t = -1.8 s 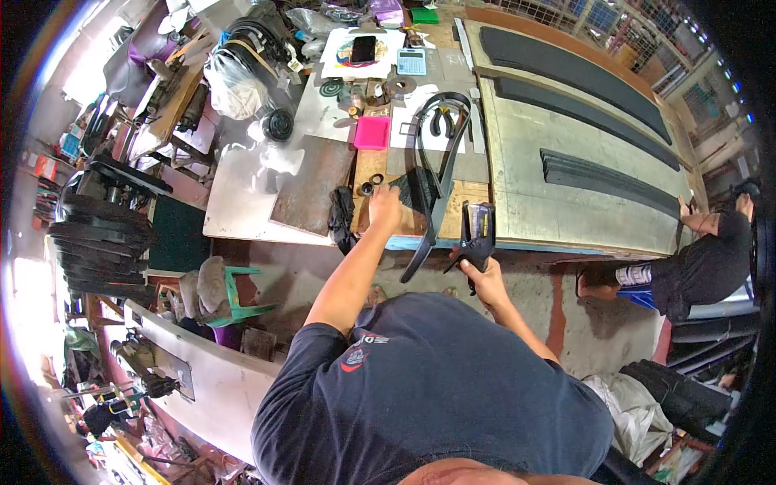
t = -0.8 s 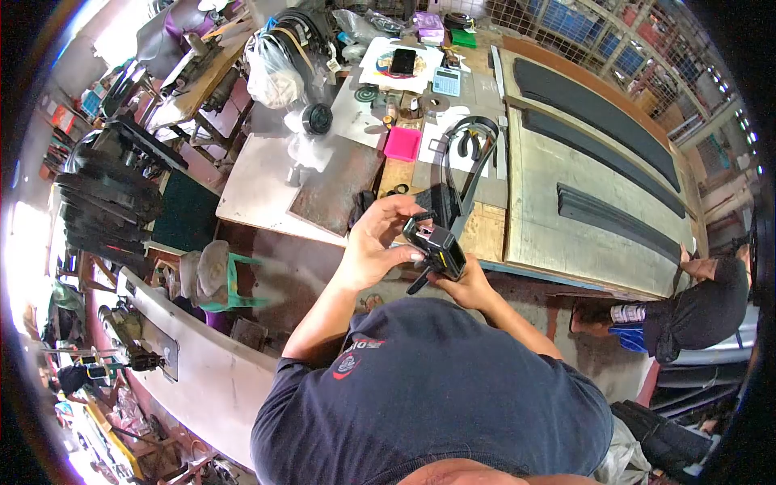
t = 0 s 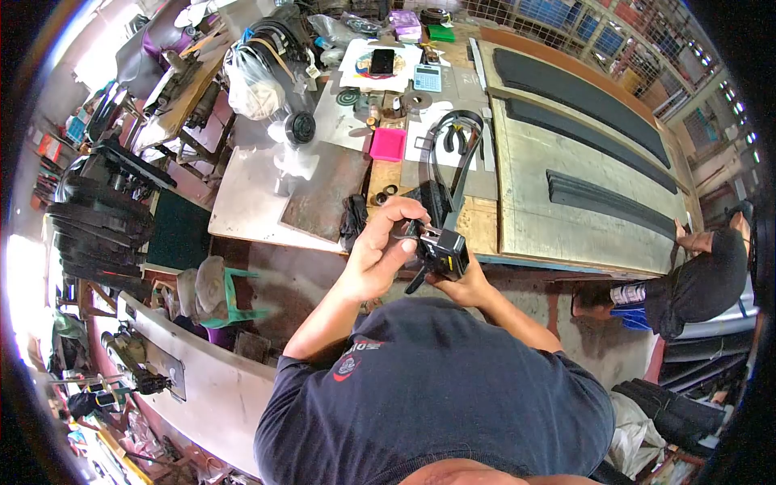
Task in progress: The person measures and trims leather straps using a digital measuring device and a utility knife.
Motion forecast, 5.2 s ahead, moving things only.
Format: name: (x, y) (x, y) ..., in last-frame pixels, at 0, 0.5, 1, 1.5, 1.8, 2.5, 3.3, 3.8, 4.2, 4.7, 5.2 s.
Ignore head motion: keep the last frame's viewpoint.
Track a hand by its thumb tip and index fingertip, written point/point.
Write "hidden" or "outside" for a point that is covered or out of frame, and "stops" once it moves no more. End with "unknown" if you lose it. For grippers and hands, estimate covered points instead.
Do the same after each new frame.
black and silver stapler: (441, 252) (440, 258) (438, 263) (437, 266) (440, 264) (496, 248) (521, 192) (459, 64) (446, 66) (450, 56) hidden
long black leather belt strap: (461, 179) (461, 179) (461, 179) (461, 179) (461, 179) (461, 179) (461, 179) (461, 179) (461, 179) (461, 179) (512, 151)
small black leather keeper loop: (406, 230) (405, 239) (405, 243) (410, 246) (414, 244) (397, 196) hidden hidden hidden hidden (533, 283)
pair of black leather keeper loops: (386, 194) (386, 194) (386, 194) (386, 194) (386, 194) hidden hidden hidden hidden hidden (533, 281)
left hand: (412, 241)/(419, 213) (414, 251)/(418, 225) (420, 257)/(422, 231) (427, 264)/(426, 234) (429, 270)/(431, 231) (396, 199)/(398, 185) (398, 194)/(397, 190) (402, 184)/(397, 183) (436, 200)/(425, 204) (453, 194)/(445, 194) (551, 308)/(542, 291)
right hand: (426, 279)/(428, 265) (423, 279)/(423, 248) (424, 278)/(424, 237) (426, 276)/(423, 235) (425, 273)/(424, 242) (479, 274)/(481, 267) (513, 200)/(509, 199) (463, 81)/(468, 83) (452, 62)/(462, 60) (459, 62)/(468, 54) (551, 211)/(560, 171)

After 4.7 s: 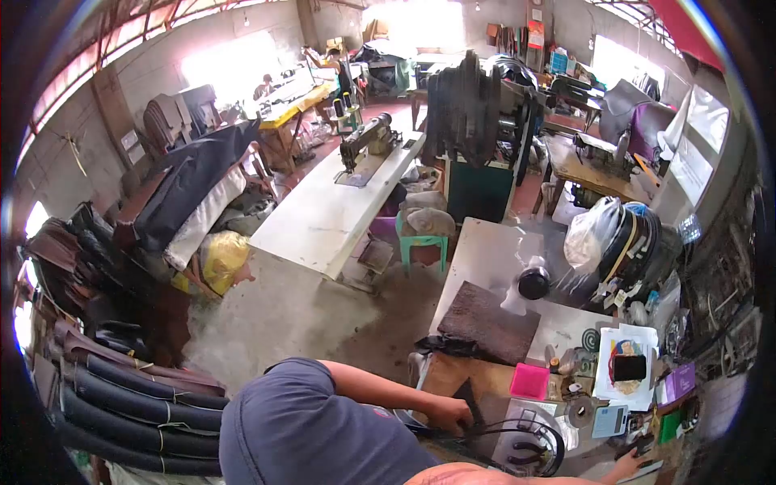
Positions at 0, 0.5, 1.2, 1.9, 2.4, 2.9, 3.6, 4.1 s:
long black leather belt strap: (509, 427) (452, 480) (135, 447) hidden hidden hidden hidden hidden
small black leather keeper loop: hidden (306, 431) (103, 444) hidden hidden hidden hidden hidden
pair of black leather keeper loops: hidden (302, 427) (101, 443) hidden hidden hidden hidden hidden
left hand: (455, 435)/(458, 429) (280, 435)/(298, 438) (98, 434)/(99, 439) unknown
right hand: (631, 454)/(640, 462) outside (115, 456)/(116, 464) unknown

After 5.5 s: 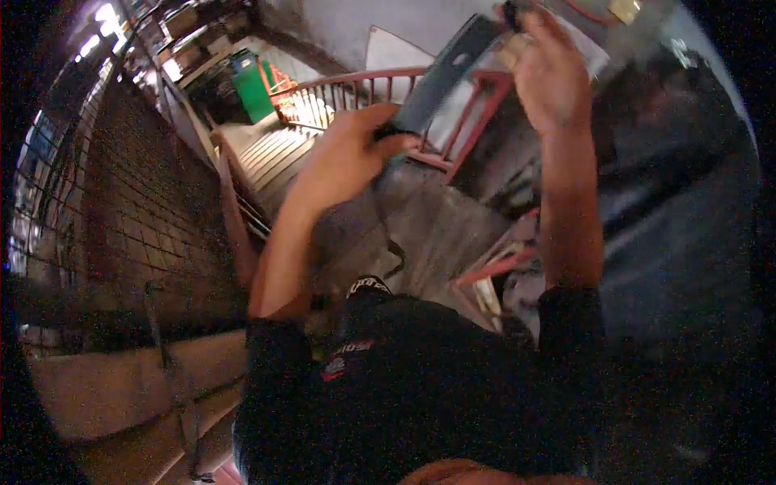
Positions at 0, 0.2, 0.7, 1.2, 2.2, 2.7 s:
long black leather belt strap: (412, 119) (318, 52) (293, 17) (271, 39) (241, 59) (249, 65)
small black leather keeper loop: (509, 15) outside outside (290, 15) (242, 55) (250, 63)
pair of black leather keeper loops: (510, 17) outside hidden hidden hidden hidden
left hand: (415, 148)/(408, 116) (314, 77)/(314, 37) (291, 27)/(294, 8) (269, 44)/(268, 34) (243, 61)/(239, 57) (250, 69)/(247, 64)
right hand: (533, 17)/outside outside outside (290, 10)/(288, 15) (243, 50)/(244, 53) (250, 59)/(252, 62)

